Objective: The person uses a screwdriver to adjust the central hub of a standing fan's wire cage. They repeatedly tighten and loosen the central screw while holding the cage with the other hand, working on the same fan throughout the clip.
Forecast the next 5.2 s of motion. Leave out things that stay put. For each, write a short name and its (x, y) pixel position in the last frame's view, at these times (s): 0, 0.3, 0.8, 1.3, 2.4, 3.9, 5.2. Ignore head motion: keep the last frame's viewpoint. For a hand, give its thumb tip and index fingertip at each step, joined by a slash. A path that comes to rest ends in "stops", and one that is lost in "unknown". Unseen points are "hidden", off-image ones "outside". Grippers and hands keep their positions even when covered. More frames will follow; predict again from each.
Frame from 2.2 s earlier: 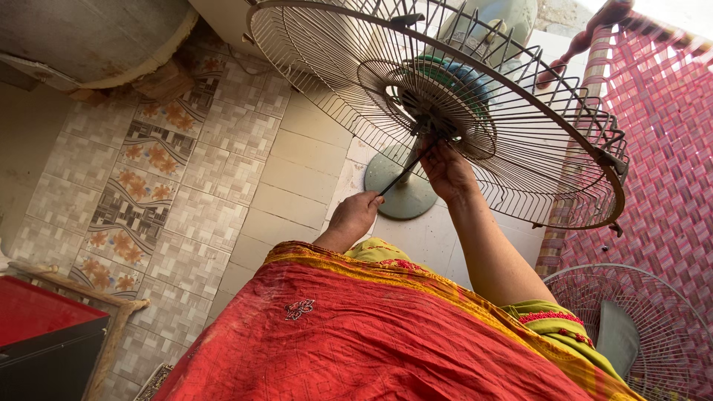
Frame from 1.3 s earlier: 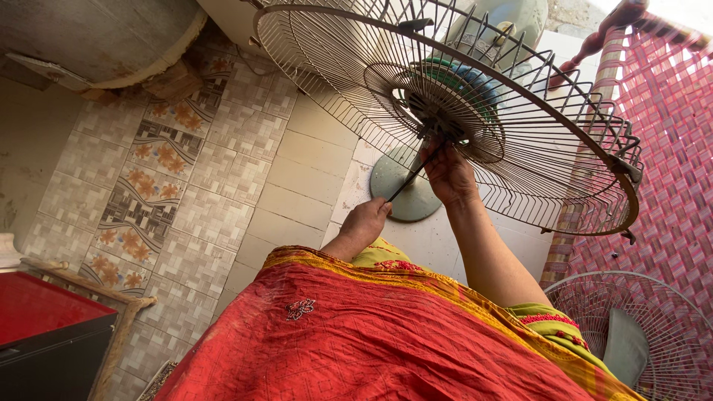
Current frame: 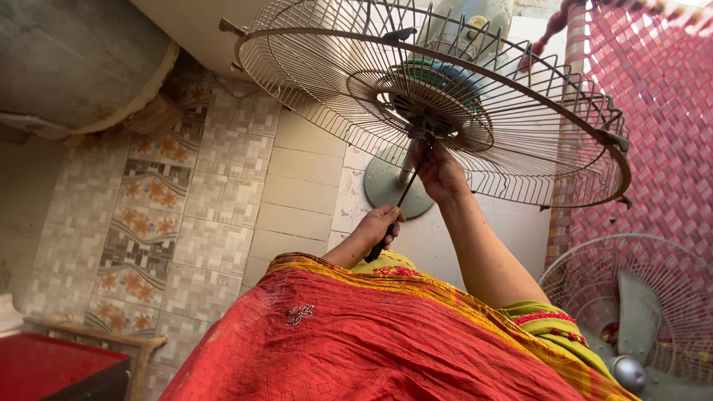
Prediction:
black-handled screwdriver: (400, 203) (406, 199) (420, 214) (418, 221) (422, 227) (426, 223) (489, 225)
standing fan's rear wire cage: (426, 114) (453, 103) (453, 103) (439, 124) (431, 130) stops
left hand: (397, 209)/(401, 221) (402, 205)/(407, 219) (447, 114)/(456, 106) (426, 135)/(421, 137) (433, 145)/(440, 152) (436, 147)/(442, 155) (437, 150)/(443, 154)
right hand: (439, 136)/(423, 137) (437, 156)/(427, 148) (452, 162)/(446, 156) (441, 166)/(440, 158) (437, 164)/(433, 161) (440, 165)/(436, 164) (447, 161)/(445, 164)

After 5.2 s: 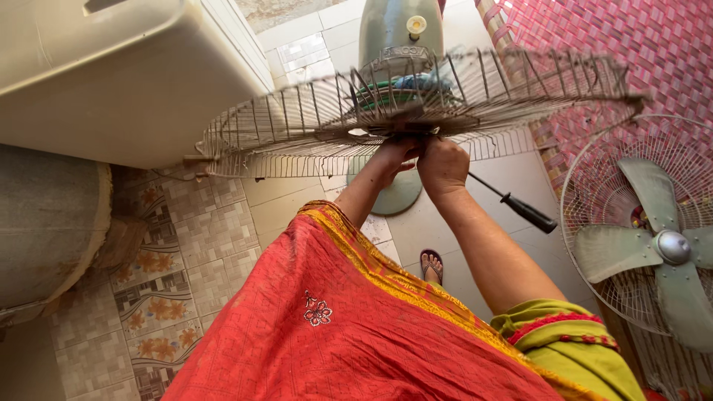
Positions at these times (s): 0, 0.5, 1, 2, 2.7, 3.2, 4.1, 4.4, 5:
black-handled screwdriver: (494, 190) (433, 208) (437, 204) (423, 168) (418, 159) (424, 167) (413, 170) (423, 164) (427, 162)
left hand: (414, 139)/(421, 139) (418, 131)/(421, 130) (421, 123)/(422, 131) (382, 132)/(379, 117) (336, 102)/(322, 60) (335, 94)/(321, 64) (441, 79)/(443, 59) (308, 93)/(306, 76) (297, 128)/(294, 117)
right hand: (428, 146)/(426, 150) (430, 149)/(425, 140) (441, 138)/(433, 135) (476, 118)/(472, 126) (484, 115)/(473, 122) (488, 124)/(476, 130) (466, 131)/(466, 137) (482, 122)/(484, 129) (488, 121)/(493, 129)

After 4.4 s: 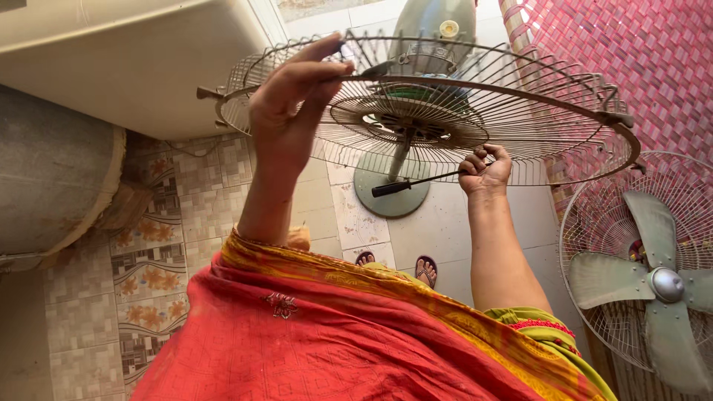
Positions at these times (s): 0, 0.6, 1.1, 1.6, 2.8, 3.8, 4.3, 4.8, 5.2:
black-handled screwdriver: (428, 179) (432, 177) (414, 198) (416, 220) (419, 228) (424, 220) (421, 222) (419, 224) (417, 226)
left hand: (339, 80)/(340, 63) (322, 115)/(321, 103) (473, 98)/(481, 78) (515, 58)/(535, 41) (532, 51)/(543, 45) (532, 68)/(547, 54) (540, 92)/(562, 86) (542, 69)/(561, 65) (542, 72)/(562, 67)
right hand: (487, 144)/(489, 152) (494, 144)/(498, 152) (460, 159)/(460, 164) (428, 161)/(421, 173) (416, 164)/(414, 154) (418, 160)/(418, 159) (429, 149)/(432, 148) (411, 155)/(420, 157) (416, 170)/(414, 170)

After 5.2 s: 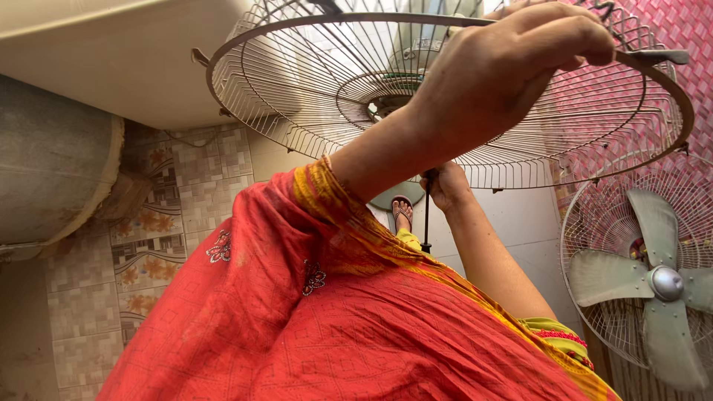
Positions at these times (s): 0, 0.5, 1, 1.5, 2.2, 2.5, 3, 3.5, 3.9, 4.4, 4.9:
black-handled screwdriver: (427, 214) (430, 213) (435, 212) (433, 211) (436, 210) (454, 210) (451, 208) (419, 208) (408, 201) (405, 197) (404, 194)
standing fan's rear wire cage: (423, 105) (423, 106) (422, 108) (421, 107) (422, 107) (445, 105) (449, 110) (426, 110) (421, 99) (415, 91) (413, 90)
left hand: (581, 48)/(605, 40) (565, 67)/(583, 55) (560, 64)/(585, 53) (557, 69)/(579, 56) (569, 64)/(597, 42) (470, 165)/(480, 148) (452, 256)/(436, 246) (420, 241)/(414, 249) (409, 221)/(398, 225) (408, 217)/(397, 214) (406, 215)/(397, 214)
right hand: (429, 157)/(426, 157) (435, 150)/(432, 151) (437, 143)/(433, 149) (435, 144)/(430, 149) (434, 136)/(427, 142) (455, 131)/(449, 126) (460, 145)/(456, 136) (437, 143)/(432, 136) (441, 129)/(430, 124) (434, 121)/(424, 117) (436, 117)/(423, 116)

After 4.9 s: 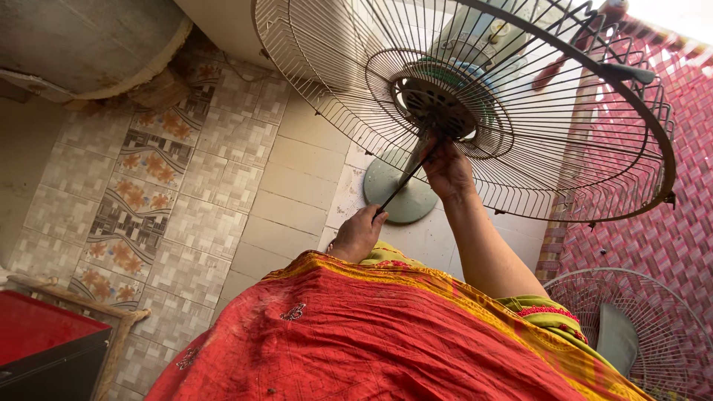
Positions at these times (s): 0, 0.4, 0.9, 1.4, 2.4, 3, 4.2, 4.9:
left hand: (386, 216)/(379, 212) (390, 213)/(390, 224) (393, 215)/(396, 228) (390, 216)/(385, 210) (390, 215)/(392, 196) (389, 214)/(388, 208) (393, 211)/(394, 223) (396, 212)/(396, 226)

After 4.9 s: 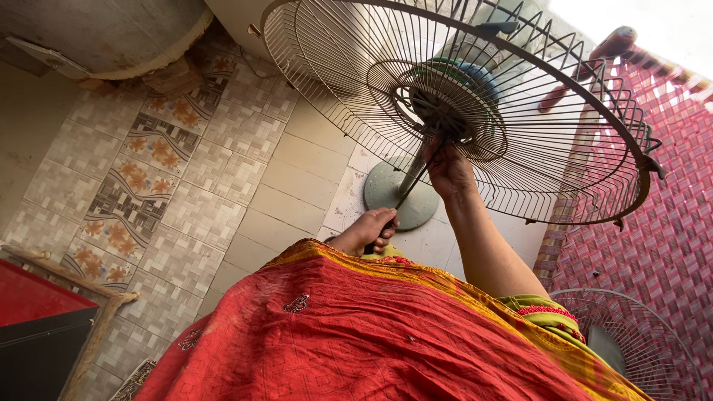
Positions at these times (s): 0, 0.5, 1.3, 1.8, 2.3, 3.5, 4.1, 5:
black-handled screwdriver: (401, 200) (394, 198) (396, 199) (393, 200) (397, 204) (399, 203) (418, 216) (480, 271)
standing fan's rear wire cage: (442, 109) (441, 114) (438, 113) (439, 116) (440, 119) (451, 124) (472, 156) (472, 156)
left hand: (392, 210)/(393, 224) (387, 209)/(385, 215) (390, 211)/(390, 223) (386, 211)/(382, 220) (392, 214)/(391, 228) (389, 216)/(388, 230) (405, 224)/(399, 236) (463, 279)/(455, 290)
right hand: (448, 140)/(443, 133) (452, 146)/(441, 133) (446, 138)/(440, 133) (448, 147)/(439, 137) (449, 144)/(443, 141) (460, 155)/(447, 146) (500, 194)/(486, 181) (555, 257)/(541, 248)

